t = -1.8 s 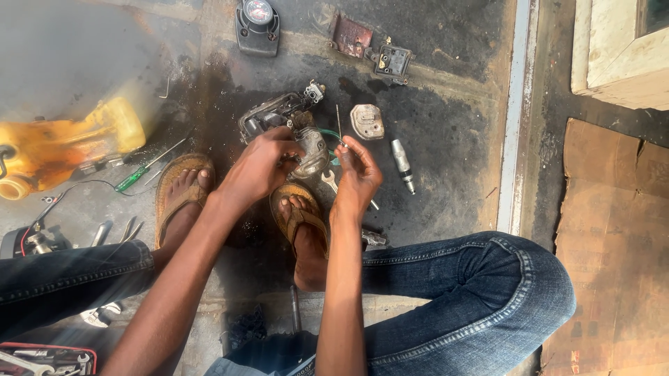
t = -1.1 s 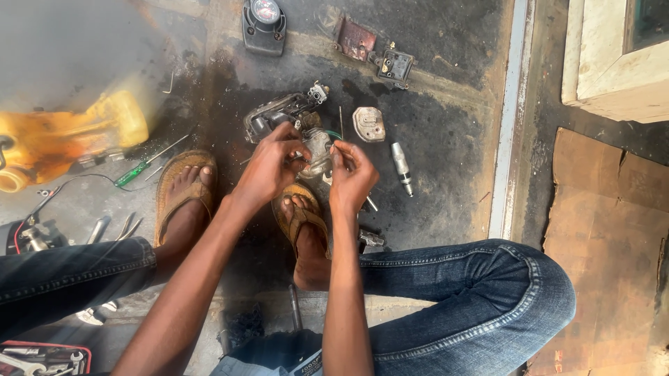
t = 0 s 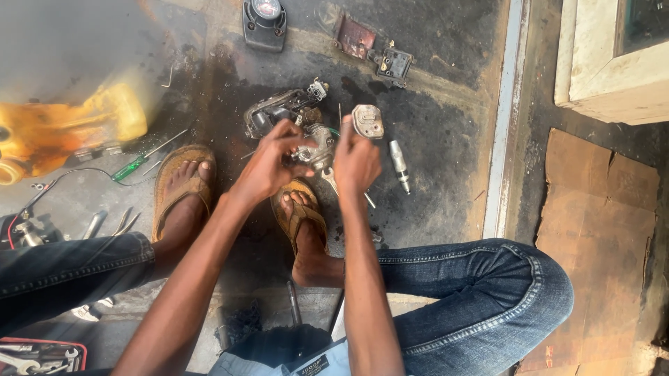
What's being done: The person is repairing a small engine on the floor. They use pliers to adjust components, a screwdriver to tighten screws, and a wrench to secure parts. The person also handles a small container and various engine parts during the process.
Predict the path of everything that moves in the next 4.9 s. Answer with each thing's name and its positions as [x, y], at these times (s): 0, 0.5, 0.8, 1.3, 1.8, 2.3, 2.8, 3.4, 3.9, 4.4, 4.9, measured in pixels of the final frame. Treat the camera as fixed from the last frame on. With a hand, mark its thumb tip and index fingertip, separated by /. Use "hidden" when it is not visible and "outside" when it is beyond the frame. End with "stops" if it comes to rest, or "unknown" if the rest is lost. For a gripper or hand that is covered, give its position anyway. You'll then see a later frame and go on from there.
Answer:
teal T-handle driver: [340, 121] [340, 121] [340, 121] [339, 118] [357, 156] [306, 175] [301, 151] [284, 183] hidden hidden hidden
left hand: [310, 176]/[314, 149] [287, 164]/[314, 155] [311, 159]/[308, 155] [295, 165]/[316, 153] [296, 163]/[314, 152] [302, 160]/[314, 151] [310, 165]/[315, 151] [307, 163]/[312, 151] [309, 164]/[313, 151] [308, 167]/[315, 142] [311, 169]/[315, 133]
right hand: [349, 121]/[344, 155] [413, 39]/[402, 70] [346, 159]/[345, 139] [337, 161]/[336, 135] [375, 160]/[365, 147] [374, 174]/[357, 157] [370, 169]/[351, 150] [328, 189]/[319, 165] [328, 183]/[311, 152] [337, 169]/[326, 147] [337, 170]/[346, 156]

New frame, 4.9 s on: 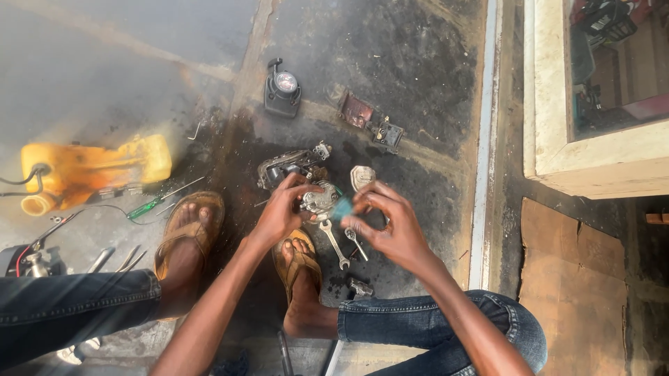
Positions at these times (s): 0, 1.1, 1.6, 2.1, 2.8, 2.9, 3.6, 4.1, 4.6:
teal T-handle driver: [340, 209] [345, 223] [352, 201] [345, 214] [345, 220] [344, 206] [346, 218] stops
left hand: [316, 222]/[322, 191] [309, 220]/[321, 190] [305, 219]/[322, 189] [305, 220]/[321, 191] [303, 219]/[322, 191] [307, 221]/[322, 191] [307, 220]/[322, 190] [303, 221]/[320, 191] [310, 221]/[320, 193]
right hand: [345, 225]/[353, 214] [345, 238]/[336, 216] [358, 213]/[358, 197] [347, 228]/[343, 206] [349, 231]/[345, 212] [357, 220]/[351, 196] [350, 238]/[345, 209] [347, 237]/[350, 207] [348, 232]/[353, 195]

